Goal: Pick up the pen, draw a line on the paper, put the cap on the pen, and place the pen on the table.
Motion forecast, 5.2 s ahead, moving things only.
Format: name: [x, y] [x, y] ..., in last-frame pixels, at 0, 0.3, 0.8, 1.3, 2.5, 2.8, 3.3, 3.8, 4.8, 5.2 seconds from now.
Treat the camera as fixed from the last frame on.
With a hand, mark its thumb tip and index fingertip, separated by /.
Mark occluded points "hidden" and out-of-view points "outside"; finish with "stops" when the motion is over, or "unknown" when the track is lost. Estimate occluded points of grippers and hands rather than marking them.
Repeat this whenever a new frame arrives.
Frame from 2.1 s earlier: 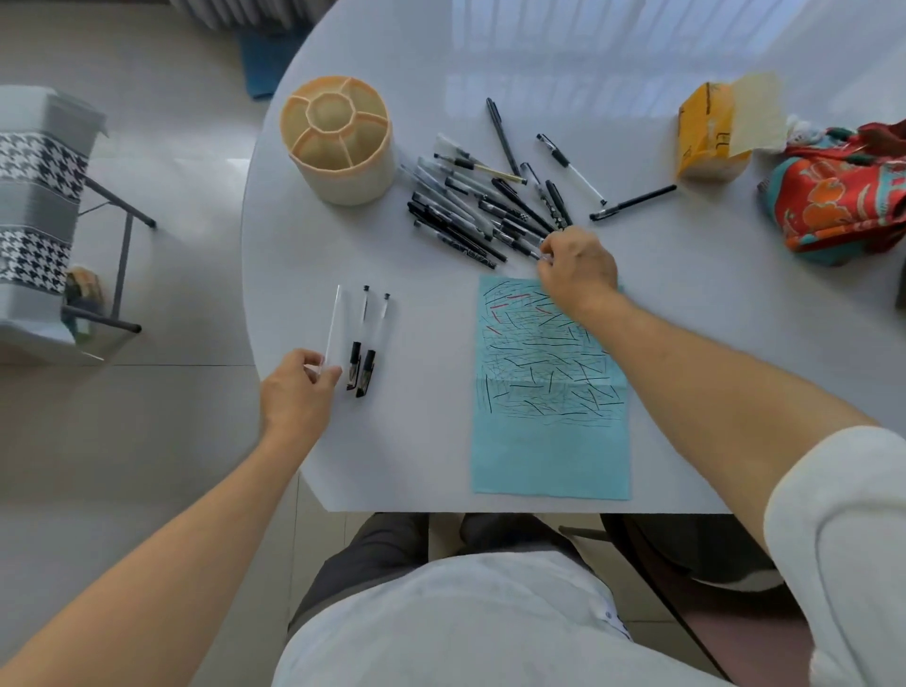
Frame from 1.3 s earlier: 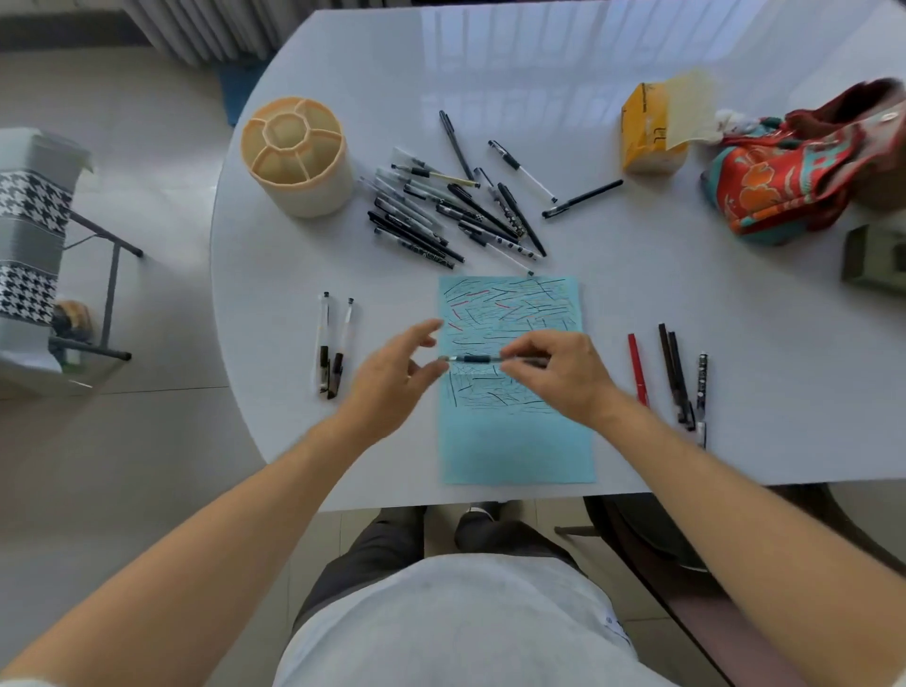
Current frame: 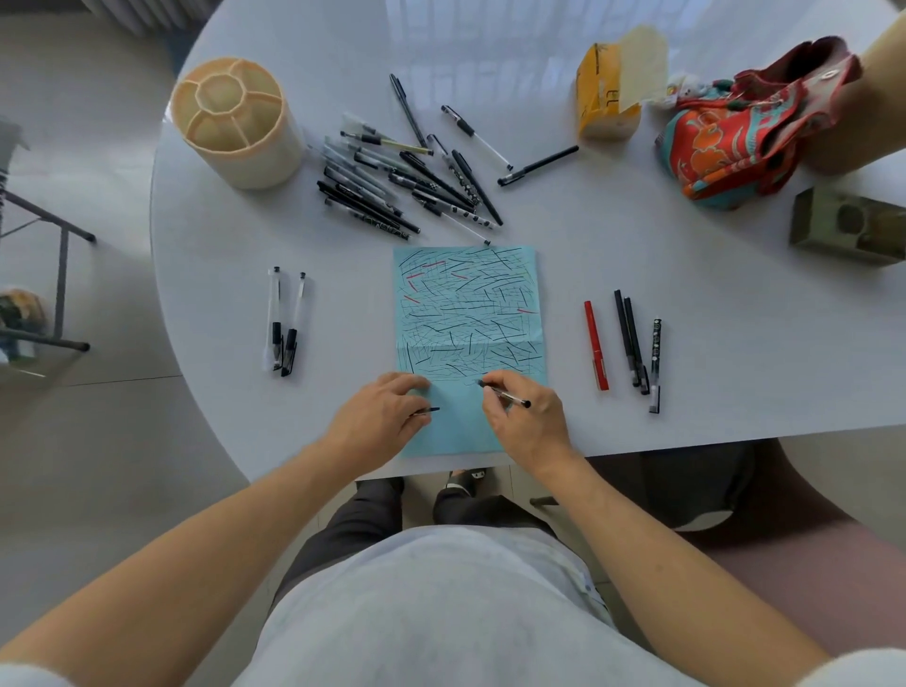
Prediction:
printed pen with black grip: [504, 394] [538, 380] [509, 389] [517, 358] hidden hidden [580, 309] stops
black pen: [477, 187] [477, 187] [477, 187] [477, 187] [476, 179] [471, 319] [513, 377] [483, 395] [466, 387] [534, 330]
left hand: [428, 412]/[426, 410] [428, 407]/[427, 405] [450, 402]/[449, 400] [469, 404]/[465, 388] [404, 388]/[412, 348] [420, 364]/[418, 322] [429, 400]/[423, 403] [410, 423]/[409, 417] [431, 403]/[429, 401] [448, 390]/[446, 355]
right hand: [491, 390]/[486, 382] [514, 377]/[510, 375] [476, 389]/[475, 391] [498, 360]/[498, 367] [499, 201]/[498, 204] [498, 318]/[496, 309] [499, 372]/[492, 384] [471, 396]/[463, 391] [459, 385]/[460, 389] [527, 328]/[523, 336]

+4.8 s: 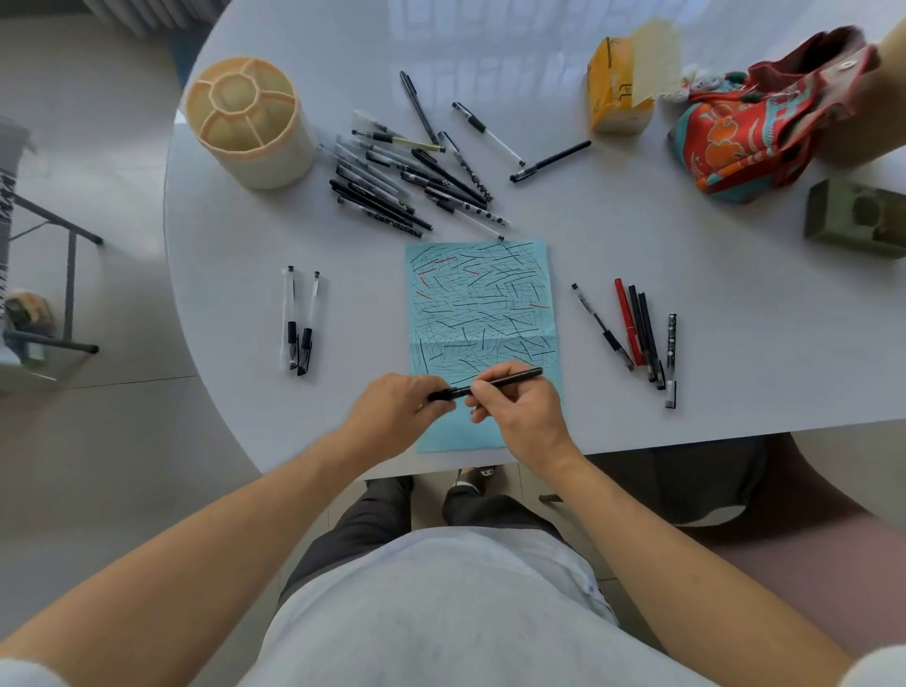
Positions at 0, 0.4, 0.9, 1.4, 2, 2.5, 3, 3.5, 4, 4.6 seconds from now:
black pen: [488, 384] [557, 324] [599, 332] [603, 324] [612, 305] stops
clear capless pen with black grip: [469, 220] [469, 220] [469, 220] [464, 212] [511, 369] [530, 363] [551, 344] [586, 325] stops
white pen with black spots: [470, 208] [470, 208] [470, 208] [470, 208] [470, 208] [470, 208] [470, 208] [470, 208] [470, 208] [476, 235]
left hand: [448, 401]/[446, 398] [466, 387]/[462, 352] [427, 398]/[420, 333] [428, 394]/[421, 330] [473, 386]/[471, 390] [471, 396]/[470, 377] [429, 412]/[430, 360] [430, 412]/[431, 362] [421, 404]/[429, 356] [424, 397]/[431, 346]
right hand: [477, 382]/[479, 386] [543, 325]/[540, 333] [576, 282]/[581, 277] [490, 222]/[494, 226] [523, 367]/[517, 364] [522, 354]/[512, 373] [538, 343]/[530, 345] [574, 333]/[580, 329] [548, 263]/[547, 255] [514, 256]/[516, 252]

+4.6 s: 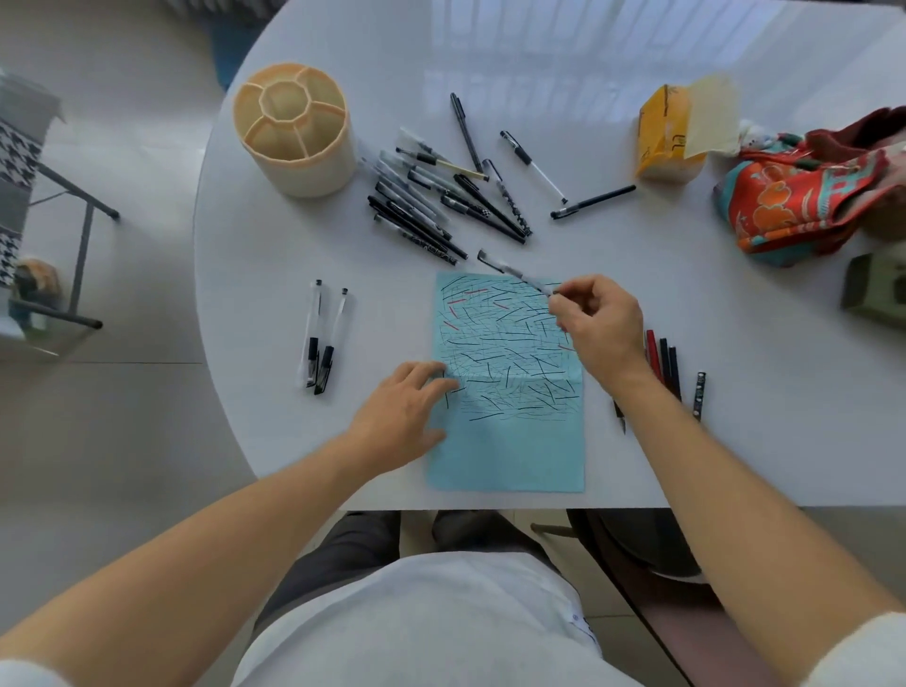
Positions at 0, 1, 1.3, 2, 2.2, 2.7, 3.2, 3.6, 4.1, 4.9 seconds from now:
white pen with black spots: [517, 275] [599, 426] [587, 428] [562, 441] [549, 433] [614, 386] [635, 369] stops
black pen with clear cap: [593, 201] [593, 201] [593, 201] [593, 201] [593, 201] [593, 201] [593, 201] [600, 205] [577, 347] [674, 407]
left hand: [442, 431]/[454, 378] [445, 440]/[447, 436] [449, 440]/[449, 438] [480, 437]/[478, 432] [486, 441]/[482, 442] [467, 415]/[469, 366] [444, 425]/[457, 374] [436, 425]/[458, 369] [461, 421]/[459, 365] [437, 447]/[423, 472]
right hand: [553, 301]/[556, 297] [574, 414]/[566, 411] [566, 419]/[566, 421] [530, 430]/[533, 432] [526, 425]/[525, 426] [605, 368]/[603, 362] [604, 282]/[605, 274] [580, 205]/[582, 224] [557, 348]/[551, 358] [639, 395]/[634, 403]

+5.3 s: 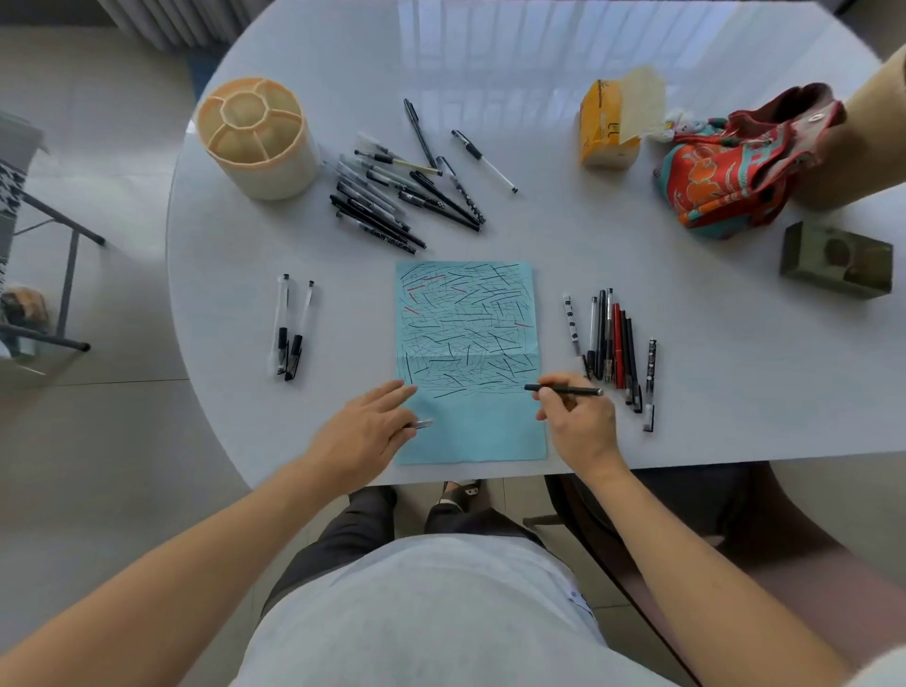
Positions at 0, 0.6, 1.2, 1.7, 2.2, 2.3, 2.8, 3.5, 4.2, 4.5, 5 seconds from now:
black pen with clear cap: [565, 390] [586, 390] [534, 385] [519, 375] [571, 336] stops
frosted white pen with black cap: [484, 162] [484, 162] [484, 162] [484, 162] [484, 162] [484, 162] [482, 159] [491, 377] [524, 422] [593, 394] [541, 407]
left hand: [411, 428]/[414, 424] [416, 426]/[419, 419] [443, 412]/[442, 409] [468, 402]/[460, 410] [411, 405]/[418, 343] [411, 405]/[417, 342] [398, 402]/[416, 342] [448, 386]/[461, 367] [470, 438]/[456, 452] [418, 401]/[405, 408] [430, 421]/[431, 414]
right hand: [546, 389]/[540, 382] [564, 388]/[559, 386] [517, 385]/[513, 385] [495, 379]/[493, 386] [577, 348]/[576, 338] [577, 333]/[575, 318] [506, 190]/[510, 185] [523, 380]/[528, 371] [507, 417]/[496, 424] [579, 386]/[569, 392] [530, 403]/[521, 394]

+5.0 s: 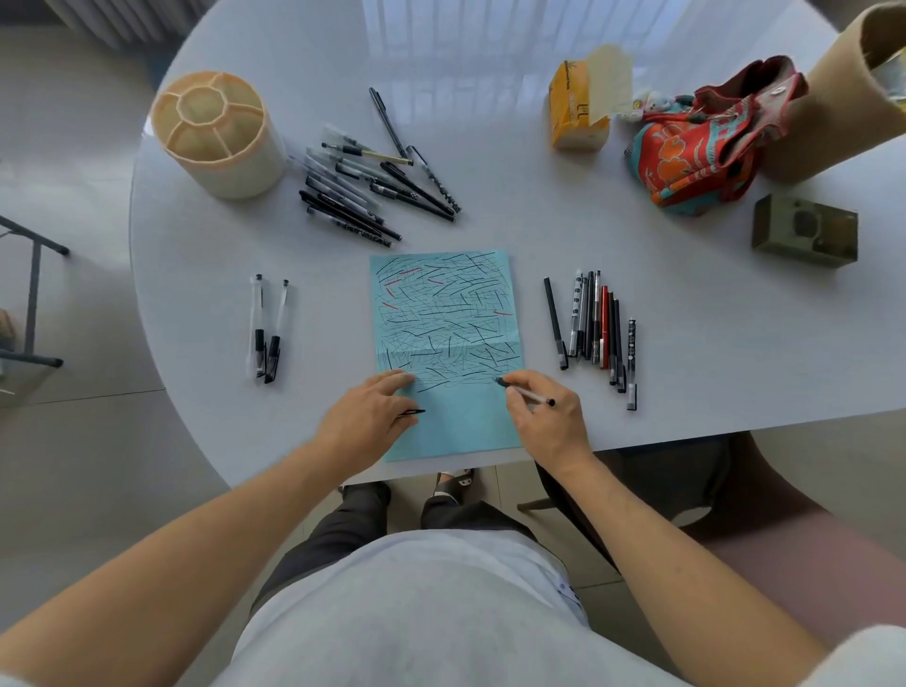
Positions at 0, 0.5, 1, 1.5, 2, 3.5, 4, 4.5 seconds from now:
frosted white pen with black cap: [525, 392] [538, 391] [475, 385] [385, 358] [206, 303] [243, 314] stops
black pen with white print: [348, 228] [348, 228] [348, 228] [348, 228] [348, 228] [548, 353] [528, 341] [510, 365]
left hand: [416, 414]/[417, 407] [428, 406]/[424, 400] [419, 404]/[419, 402] [345, 389]/[348, 401] [203, 334]/[214, 361] [377, 390]/[376, 390] [406, 409]/[404, 407] [427, 391]/[424, 387]
right hand: [514, 390]/[505, 382] [521, 387]/[519, 385] [456, 388]/[455, 388] [368, 365]/[368, 368] [344, 241]/[347, 243] [531, 348]/[519, 353] [512, 343]/[506, 345] [499, 368]/[497, 367]

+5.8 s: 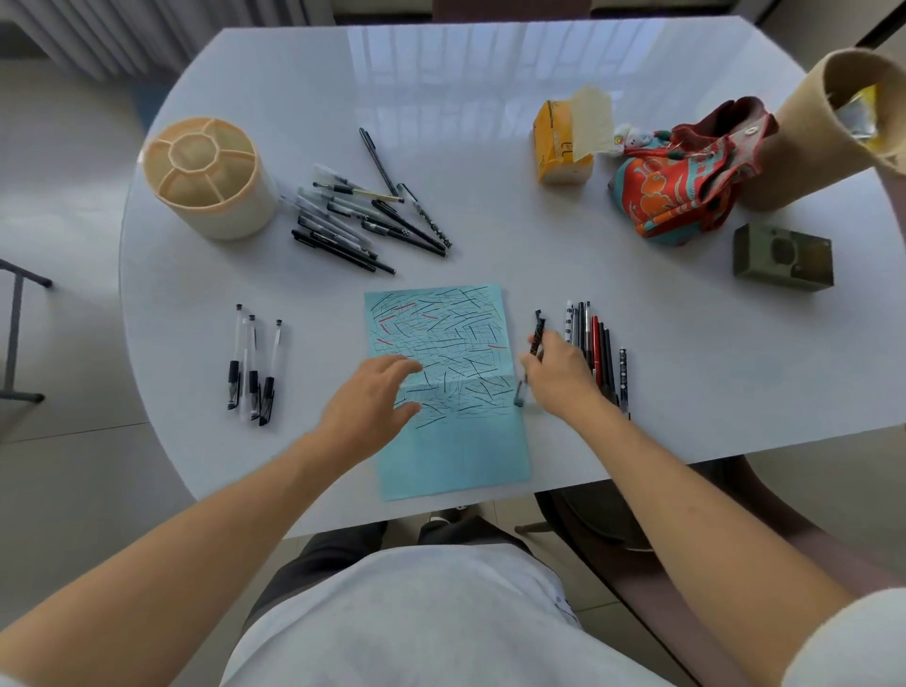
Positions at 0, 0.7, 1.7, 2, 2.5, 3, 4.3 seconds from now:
slim black pen: [403, 238] [397, 235] [474, 426] [469, 423] [512, 382] [447, 410] [465, 414]
left hand: [418, 405]/[417, 365] [386, 416]/[386, 372] [427, 440]/[426, 449] [417, 439]/[415, 441] [338, 446]/[337, 442] [384, 461]/[383, 453] [425, 436]/[425, 439]
right hand: [528, 351]/[532, 351] [424, 245]/[420, 238] [462, 427]/[450, 427] [454, 422]/[443, 432] [499, 382]/[491, 385] [434, 416]/[425, 411] [449, 417]/[445, 423]

